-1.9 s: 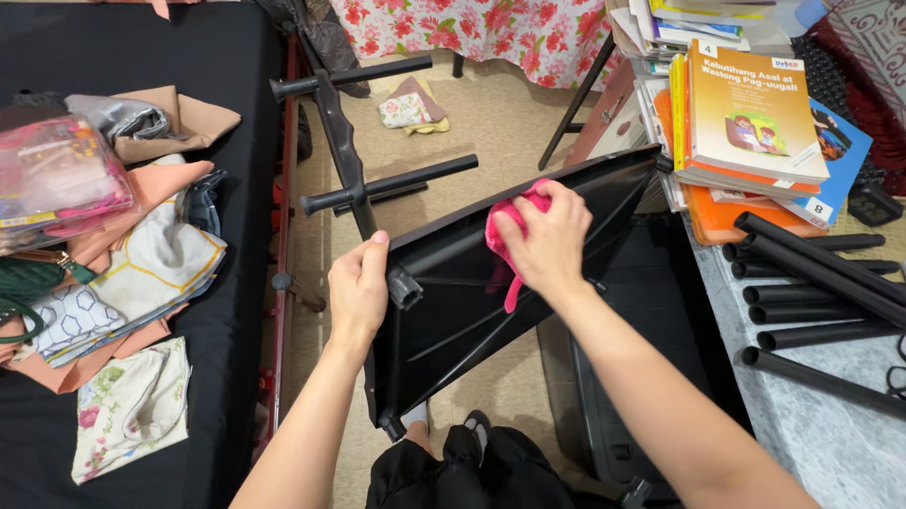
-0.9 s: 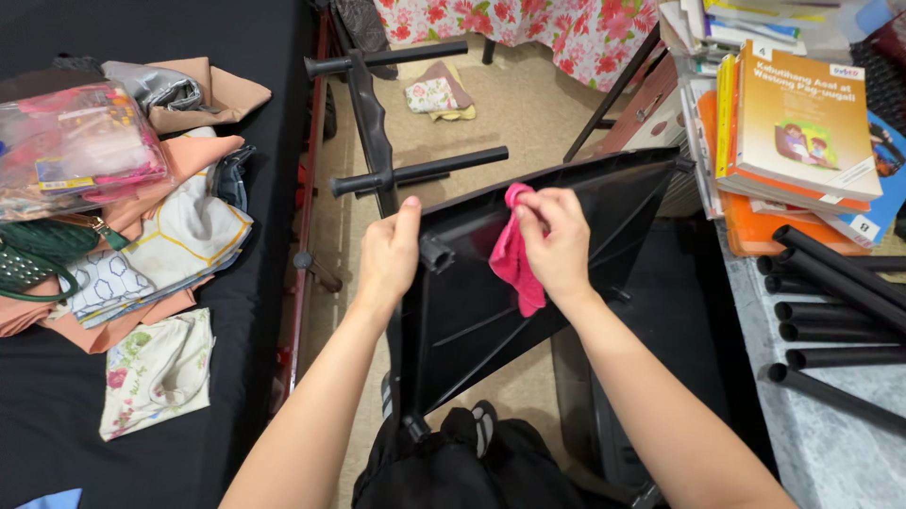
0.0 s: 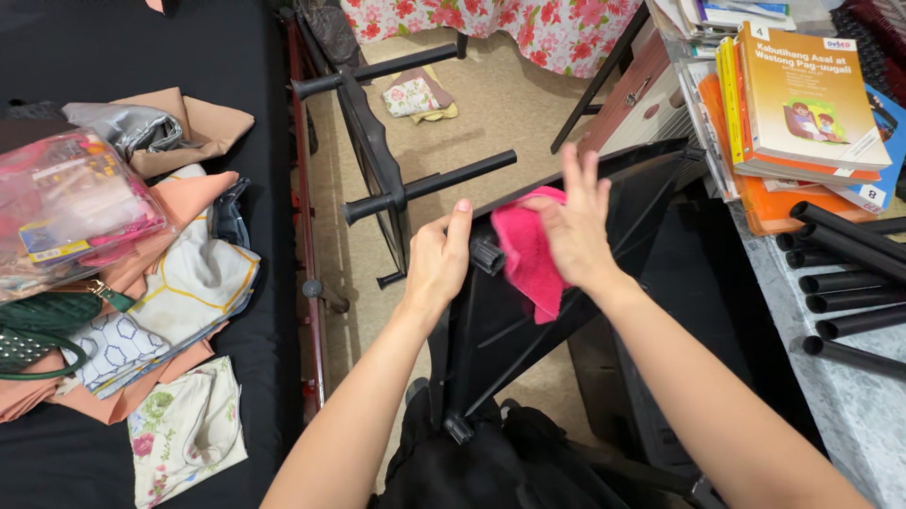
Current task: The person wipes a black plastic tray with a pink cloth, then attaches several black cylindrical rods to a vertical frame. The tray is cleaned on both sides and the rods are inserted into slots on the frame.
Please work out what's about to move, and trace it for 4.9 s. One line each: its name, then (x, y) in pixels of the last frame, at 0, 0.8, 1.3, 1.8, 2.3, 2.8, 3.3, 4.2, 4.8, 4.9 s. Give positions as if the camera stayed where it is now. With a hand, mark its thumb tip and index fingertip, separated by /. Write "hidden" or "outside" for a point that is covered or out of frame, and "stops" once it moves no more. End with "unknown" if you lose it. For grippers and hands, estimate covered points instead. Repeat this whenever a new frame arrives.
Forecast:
black plastic tray: (549, 290) (554, 291) (553, 295) (542, 292) (550, 288) (549, 295) (561, 302) (612, 312) (593, 309) (573, 308)
pink cloth: (531, 252) (530, 260) (560, 246) (548, 243) (583, 235) (561, 246) (590, 248) (647, 196) (585, 201) (627, 184)
left hand: (464, 200)/(465, 222) (460, 207)/(462, 240) (454, 215)/(447, 254) (438, 214)/(436, 249) (428, 217)/(428, 252) (425, 210)/(430, 248) (469, 177)/(467, 205) (518, 209)/(502, 246) (500, 209)/(489, 234) (481, 207)/(471, 237)
right hand: (537, 210)/(517, 198) (534, 253)/(519, 229) (542, 221)/(536, 207) (541, 242)/(541, 215) (587, 208)/(590, 193) (501, 278)/(514, 233) (553, 251)/(566, 227) (627, 199)/(620, 181) (553, 203)/(548, 199) (595, 178)/(575, 176)

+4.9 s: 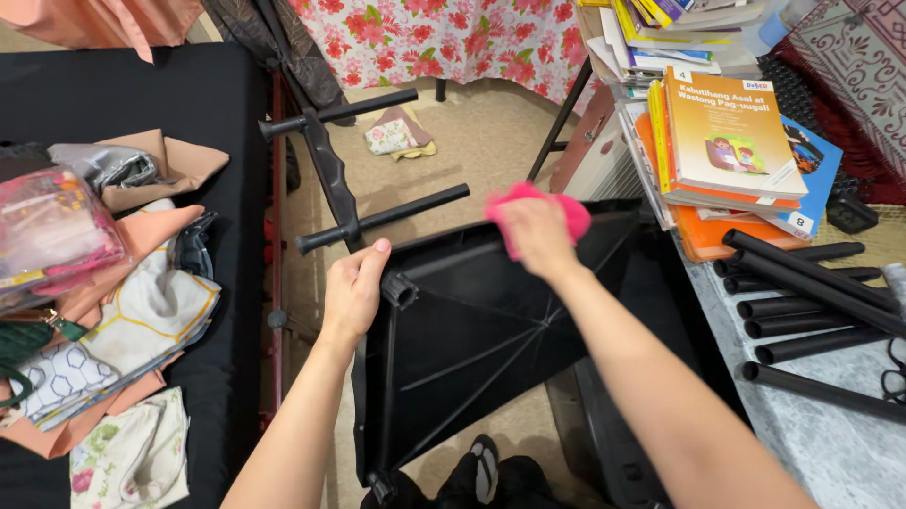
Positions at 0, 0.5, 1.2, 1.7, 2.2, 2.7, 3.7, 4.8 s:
black plastic tray: (478, 336) (422, 301) (391, 306) (453, 338) (492, 381) (524, 460) outside outside
pink cloth: (538, 216) (479, 275) (529, 353) (545, 446) (570, 508) outside outside outside
left hand: (383, 241)/(383, 269) (360, 263)/(360, 266) (426, 277)/(414, 274) (573, 397)/(552, 369) (620, 487)/(583, 439) (518, 491)/(540, 449) outside/(587, 476) outside/(655, 444)
right hand: (506, 212)/(493, 210) (438, 275)/(441, 270) (530, 321)/(516, 330) (505, 455)/(554, 399) (548, 496)/(577, 465) outside outside outside

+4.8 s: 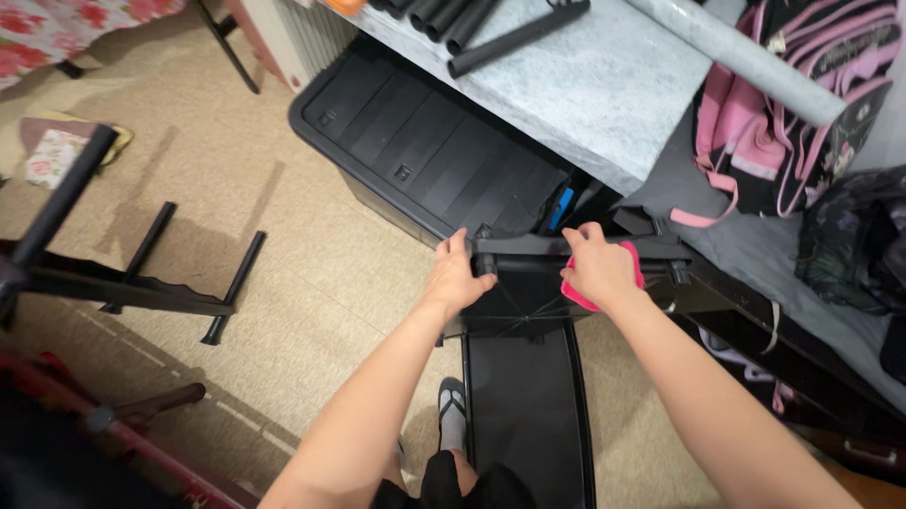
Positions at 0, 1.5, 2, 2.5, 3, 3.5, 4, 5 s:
pink cloth: (602, 276) (400, 194) stops
black rack shelf with legs: (99, 283) (99, 283) (99, 283) (67, 263) (178, 334) (124, 309) (94, 316) (80, 321)
black cylindrical rod: (64, 195) (64, 195) (79, 211) (84, 249) (65, 239) outside outside outside
black cylindrical rod: outside outside outside (5, 126) (74, 181) outside outside outside
left hand: (492, 281)/(459, 229) (86, 369)/(67, 361) (23, 404)/(6, 404) (22, 387)/outside (42, 350)/outside outside outside outside
right hand: (565, 274)/(565, 231) (164, 280)/(150, 251) (131, 246)/(80, 226) (96, 282)/(93, 264) (92, 277)/(88, 261) outside outside outside

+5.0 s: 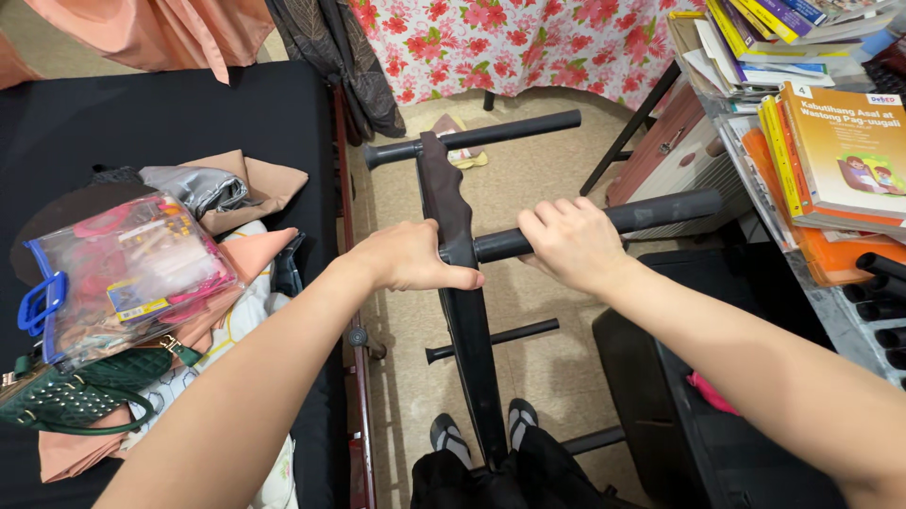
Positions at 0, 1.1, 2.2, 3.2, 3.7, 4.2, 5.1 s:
black rack shelf with legs: (462, 297) (492, 296) (467, 288) (474, 280) (492, 283) (502, 285) (500, 286)
black cylindrical rod: (599, 225) (641, 241) (602, 224) (609, 200) (630, 220) (648, 231) (684, 235)
black cylindrical rod: (511, 130) (558, 134) (532, 123) (540, 117) (578, 123) (596, 131) (582, 143)
left hand: (476, 285)/(421, 255) (512, 293)/(460, 256) (482, 268)/(433, 248) (499, 252)/(448, 230) (524, 257)/(473, 230) (547, 257)/(495, 231) (554, 281)/(493, 253)
right hand: (526, 258)/(530, 228) (565, 278)/(574, 251) (588, 247)/(593, 222) (601, 235)/(606, 189) (636, 251)/(637, 232) (653, 256)/(667, 235) (658, 242)/(661, 238)

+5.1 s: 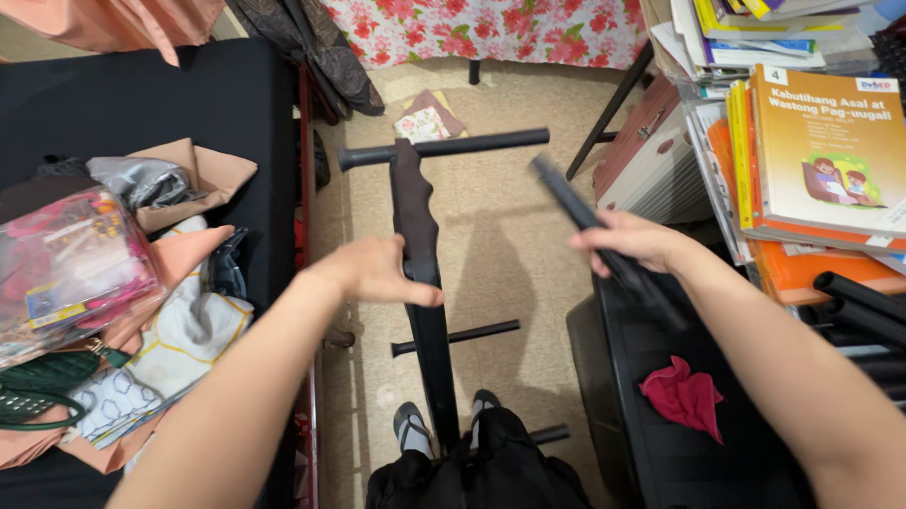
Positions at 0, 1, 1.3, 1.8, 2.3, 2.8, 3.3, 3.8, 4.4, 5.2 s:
black rack shelf with legs: (423, 290) (491, 255) (497, 251) (490, 261) (425, 317) (372, 360) (323, 387) (331, 417) (312, 428) (295, 434)
black cylindrical rod: (606, 240) (644, 307) (620, 310) (630, 336) stops
black cylindrical rod: (481, 143) (556, 168) (563, 161) (555, 182) (474, 200) (429, 223) (430, 252) (403, 271) (384, 289) (415, 297)
left hand: (435, 303)/(389, 265) (503, 322)/(465, 286) (504, 319)/(472, 283) (493, 347)/(471, 312) (438, 272)/(389, 262) (377, 295)/(321, 250) (329, 310)/(275, 271) (322, 334)/(277, 304) (303, 351)/(258, 322) (312, 342)/(261, 315)
right hand: (576, 248)/(584, 243) (637, 312)/(655, 293) (610, 316)/(624, 304) (474, 257)/(482, 251) (413, 334)/(427, 322) (413, 265)/(395, 230) (405, 267)/(406, 247) (390, 318)/(392, 266) (399, 324)/(391, 269) (431, 328)/(456, 301)

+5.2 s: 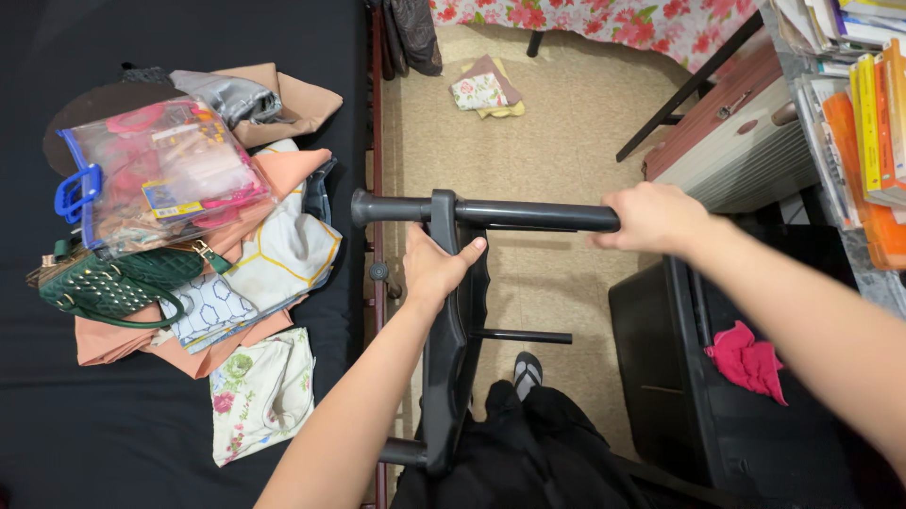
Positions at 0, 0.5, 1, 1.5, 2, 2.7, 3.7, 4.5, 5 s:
black rack shelf with legs: (453, 332) (449, 330) (453, 330) (461, 328) (469, 333) (531, 314) (598, 244) (600, 256) (541, 287)
black cylindrical rod: (578, 218) (560, 209) (555, 196) (573, 201) (577, 246) (770, 296) (738, 266) (725, 269) (766, 259)
left hand: (483, 246)/(421, 219) (468, 243)/(407, 220) (466, 236)/(408, 215) (483, 235)/(425, 213) (491, 236)/(435, 208) (541, 236)/(488, 215) (599, 205)/(560, 180) (608, 214)/(575, 189) (591, 241)/(552, 203)
right hand: (594, 246)/(619, 225) (570, 234)/(606, 205) (556, 231)/(568, 194) (568, 233)/(584, 190) (546, 279)/(564, 276) (734, 308)/(736, 292) (715, 299)/(725, 277) (675, 295)/(678, 286) (594, 198)/(577, 221)

